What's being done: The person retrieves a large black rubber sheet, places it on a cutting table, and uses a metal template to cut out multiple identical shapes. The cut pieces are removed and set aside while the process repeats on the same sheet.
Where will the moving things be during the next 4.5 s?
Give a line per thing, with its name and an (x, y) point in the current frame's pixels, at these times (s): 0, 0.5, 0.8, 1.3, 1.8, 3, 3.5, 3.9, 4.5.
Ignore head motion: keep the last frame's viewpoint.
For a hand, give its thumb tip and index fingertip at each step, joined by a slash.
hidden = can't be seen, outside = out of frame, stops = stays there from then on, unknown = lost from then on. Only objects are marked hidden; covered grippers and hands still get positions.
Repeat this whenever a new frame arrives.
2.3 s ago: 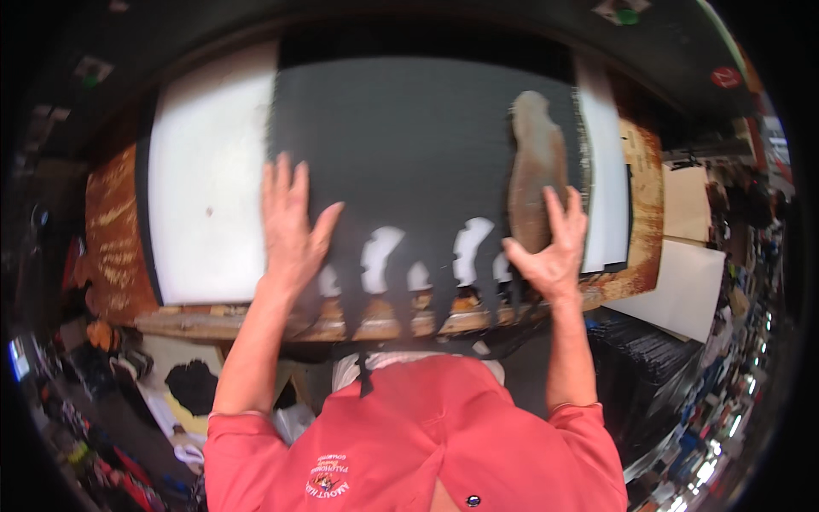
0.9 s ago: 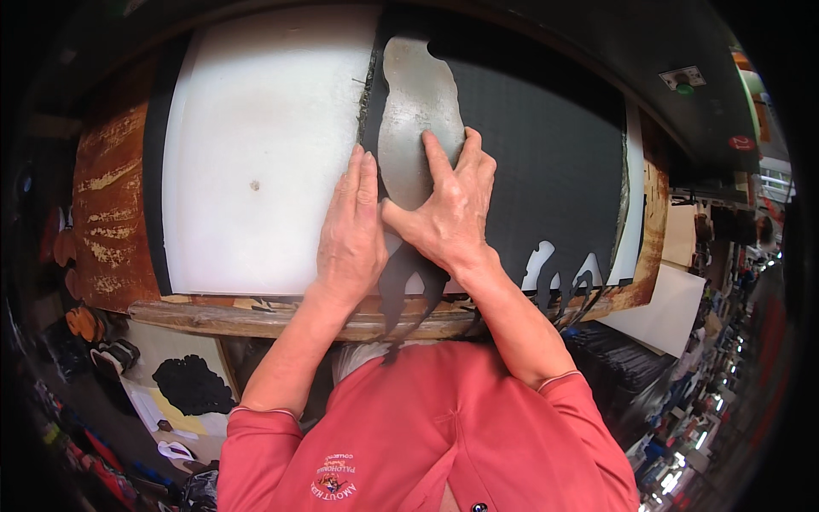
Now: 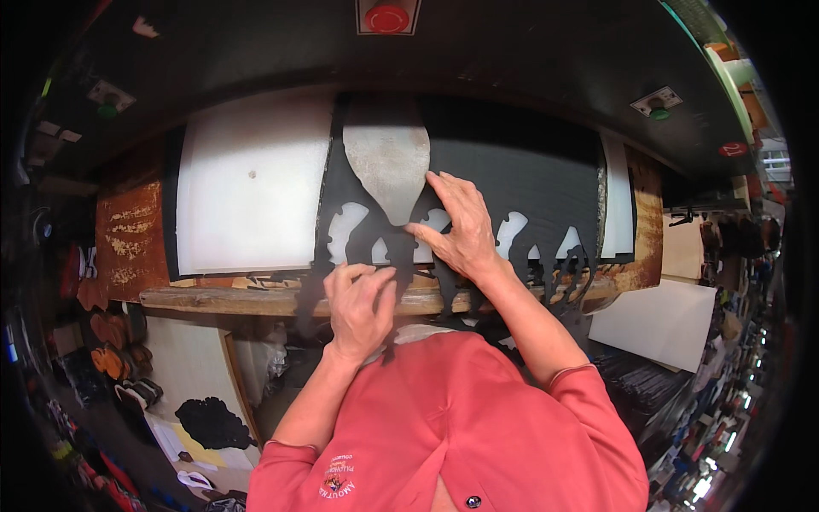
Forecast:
sole-shaped metal cutting die: (386, 154) (383, 182) (362, 196) hidden hidden (386, 293) (428, 318) (457, 317) (531, 323)
large black rubber sheet: (473, 186) (484, 208) (453, 215) (461, 234) (441, 230) (463, 337) (488, 351) (465, 352) (461, 342)
worn wooden sliding table: (416, 297) (409, 287) (417, 278) (432, 261) (424, 262) (408, 444) stops
white cutting board: (253, 189) (247, 207) (235, 217) (240, 256) (234, 249) (269, 321) stops
left hand: (389, 283)/(390, 270) (387, 277)/(389, 268) (374, 267)/(368, 269) (377, 258)/(368, 254) (376, 254)/(371, 254) (351, 341)/(339, 321) (407, 359)/(398, 353) (379, 353)/(369, 351) (384, 354)/(387, 335)
right hand: (410, 229)/(431, 175) (401, 219)/(421, 171) (542, 197)/(552, 188) (588, 228)/(583, 233) (547, 237)/(549, 239) (376, 362)/(394, 309) (428, 387)/(439, 311) (480, 370)/(455, 309) (516, 383)/(544, 307)

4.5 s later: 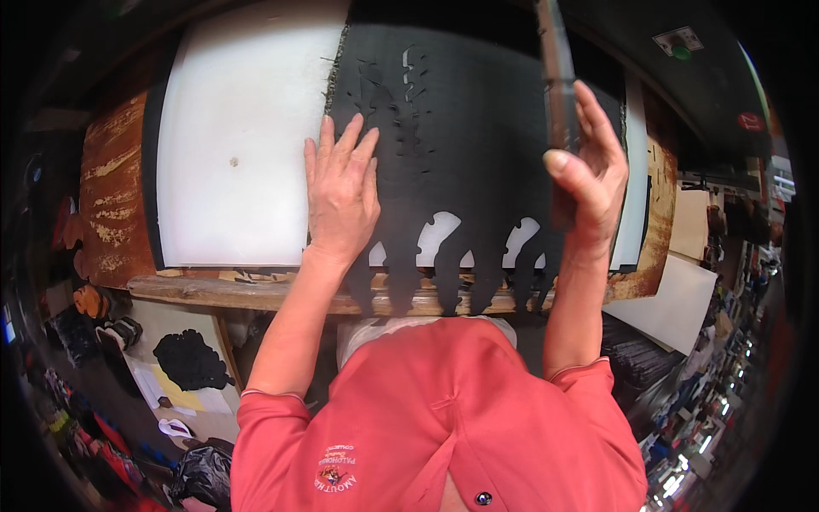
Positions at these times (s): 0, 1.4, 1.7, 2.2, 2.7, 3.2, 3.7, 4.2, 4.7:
sole-shaped metal cutting die: (558, 109) (447, 137) (447, 137) (447, 137) (447, 137) (447, 137) (465, 117) (473, 118) (493, 116)
large black rubber sheet: (467, 154) (458, 190) (478, 203) (477, 217) (470, 203) (428, 181) (427, 148) (446, 151) (447, 136)
worn wooden sliding table: (397, 298) (445, 277) (463, 266) (468, 265) (456, 265) (409, 295) stops
white cutting board: (243, 143) (210, 182) (209, 210) (212, 231) (212, 212) (224, 157) stops
left hand: (368, 165)/(375, 131) (420, 257)/(414, 264) (422, 241)/(412, 247) (426, 234)/(412, 240) (430, 240)/(419, 248) (401, 224)/(397, 221) (403, 163)/(397, 130) (437, 179)/(427, 182) (458, 190)/(462, 152)
right hand: (552, 155)/(571, 87) (558, 159)/(567, 159) (672, 208)/(668, 213) (551, 230)/(555, 232) (555, 233)/(554, 234) (477, 192)/(513, 133) (455, 164)/(476, 101) (481, 153)/(487, 98) (510, 145)/(495, 95)

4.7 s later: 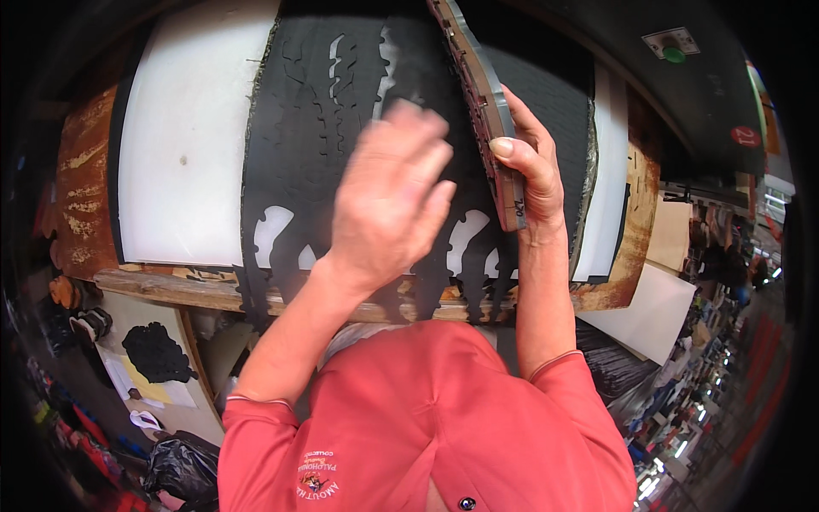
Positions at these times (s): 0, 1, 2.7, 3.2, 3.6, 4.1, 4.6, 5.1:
sole-shaped metal cutting die: (484, 109) (496, 114) (538, 196) (538, 196) (538, 196) (538, 196) (494, 97) (521, 113)
large black rubber sheet: (429, 128) (419, 133) (423, 188) (450, 215) (451, 216) (439, 175) (418, 116) (406, 126)
worn wooden sliding table: (377, 307) (377, 307) (409, 267) (449, 259) (448, 256) (424, 273) (402, 294) (402, 294)
white cutting board: (189, 141) (189, 141) (158, 190) (164, 230) (161, 233) (164, 183) (181, 114) (181, 114)
left hand: (437, 190)/(445, 147) (436, 212)/(442, 160) (409, 251)/(395, 264) (418, 236)/(397, 252) (420, 234)/(396, 248) (417, 265)/(397, 278) (430, 168)/(441, 139) (468, 195)/(474, 164)
right hand: (501, 142)/(486, 87) (473, 191)/(500, 130) (664, 175)/(664, 173) (565, 226)/(566, 233) (562, 231)/(564, 229) (578, 249)/(580, 242) (457, 165)/(499, 107) (519, 158)/(528, 107)

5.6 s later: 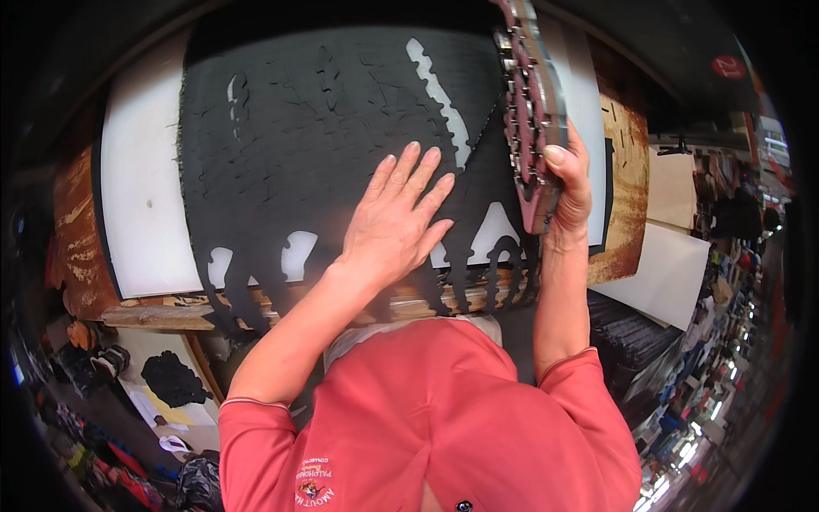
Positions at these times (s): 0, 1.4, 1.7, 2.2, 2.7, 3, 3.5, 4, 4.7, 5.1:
sole-shaped metal cutting die: (532, 109) (512, 114) (506, 94) (479, 72) (486, 100) (484, 93) (487, 118) hidden hidden hidden
large black rubber sheet: (352, 141) (369, 128) (356, 124) (355, 126) (366, 139) (367, 138) (349, 169) (378, 201) (392, 223) (382, 225)
worn wooden sliding table: (377, 310) (377, 310) (377, 310) (377, 310) (377, 310) (377, 310) (400, 286) (404, 268) (409, 256) (417, 259)
white cutting board: (145, 179) (145, 179) (145, 179) (145, 179) (145, 179) (145, 179) (139, 220) (146, 265) (150, 288) (154, 316)
left hand: (442, 223)/(448, 180) (384, 156)/(393, 121) (384, 160)/(392, 122) (384, 159)/(391, 120) (385, 154)/(391, 117) (384, 163)/(393, 135) (400, 279)/(394, 287) (402, 253)/(393, 264) (411, 241)/(393, 251) (413, 238)/(396, 247)
right hand: (549, 145)/(533, 94) (564, 133)/(569, 82) (481, 129)/(523, 85) (454, 98)/(490, 51) (495, 192)/(531, 148) (493, 186)/(525, 147) (473, 170)/(517, 128) (623, 174)/(638, 169) (622, 228)/(620, 231) (544, 203)/(546, 212)

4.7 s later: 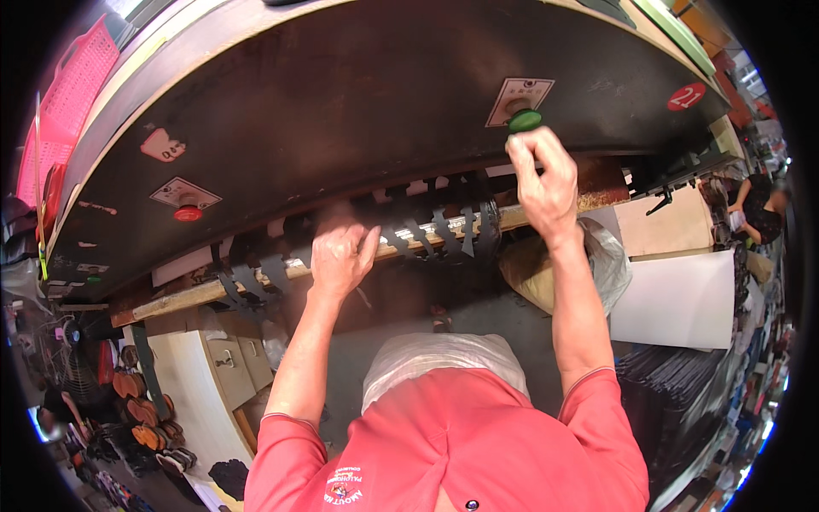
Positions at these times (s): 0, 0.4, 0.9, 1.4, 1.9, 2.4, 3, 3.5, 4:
sole-shaped metal cutting die: hidden hidden hidden (459, 198) (444, 228) (476, 283) (479, 301) (572, 283) (525, 307)
large black rubber sheet: (365, 228) (352, 222) (345, 224) (341, 267) (326, 322) (345, 331) stops
worn wooden sliding table: (377, 250) (380, 249) (368, 256) (358, 343) (398, 444) stops
white cutting board: (183, 266) (181, 269) (185, 266) (192, 298) (207, 349) stops
black rubber sole cutout: hidden hidden hidden hidden hidden (453, 301) (445, 278) (439, 283) (422, 303)
left hand: (375, 232)/(362, 242) (376, 230)/(364, 239) (379, 233)/(367, 241) (404, 332)/(392, 341) (396, 320)/(393, 302) (425, 326)/(410, 296) (409, 233)/(438, 239) (379, 246)/(407, 247) (365, 280)/(387, 256)
right hand: (511, 147)/(516, 153) (488, 193)/(494, 202) (490, 197)/(493, 202) (514, 270)/(517, 277) (424, 273)/(456, 215) (459, 314)/(478, 254) (477, 335)/(480, 269) (562, 325)/(584, 254) (509, 327)/(524, 283)

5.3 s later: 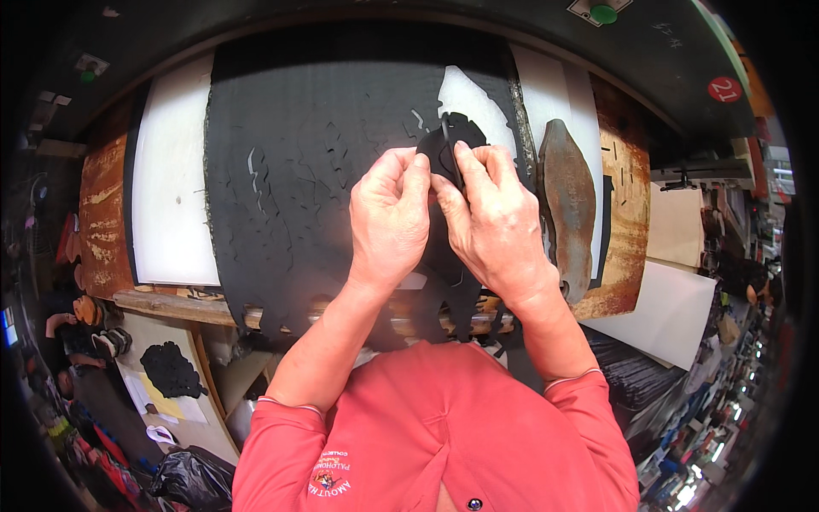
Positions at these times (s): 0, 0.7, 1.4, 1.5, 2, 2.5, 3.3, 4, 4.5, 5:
large black rubber sheet: (346, 166) (346, 166) (346, 166) (346, 166) (346, 166) (345, 180) (321, 184) (304, 182) stops
black rubber sole cutout: (445, 160) (422, 183) (410, 193) (412, 200) (330, 225) (255, 252) (244, 224) (274, 229) (272, 221) (269, 217)
jagged black rubber scrap strips: hidden (552, 129) (418, 128) (414, 132) (402, 132) (396, 160) stops
left hand: (423, 158)/(439, 157) (350, 149)/(367, 148) (367, 216)/(388, 201) (388, 229)/(393, 208) (330, 237)/(319, 208) (233, 285)/(240, 276) (250, 267)/(262, 271) (240, 263)/(236, 249) (282, 261)/(265, 232) (265, 249)/(274, 249)
right hand: (446, 180)/(458, 149) (620, 115)/(610, 145) (435, 247)/(405, 221) (433, 259)/(408, 227) (450, 157)/(444, 143) (292, 245)/(265, 235) (290, 333)/(272, 253) (285, 262)/(288, 254) (282, 244)/(281, 245) (283, 240)/(285, 249)

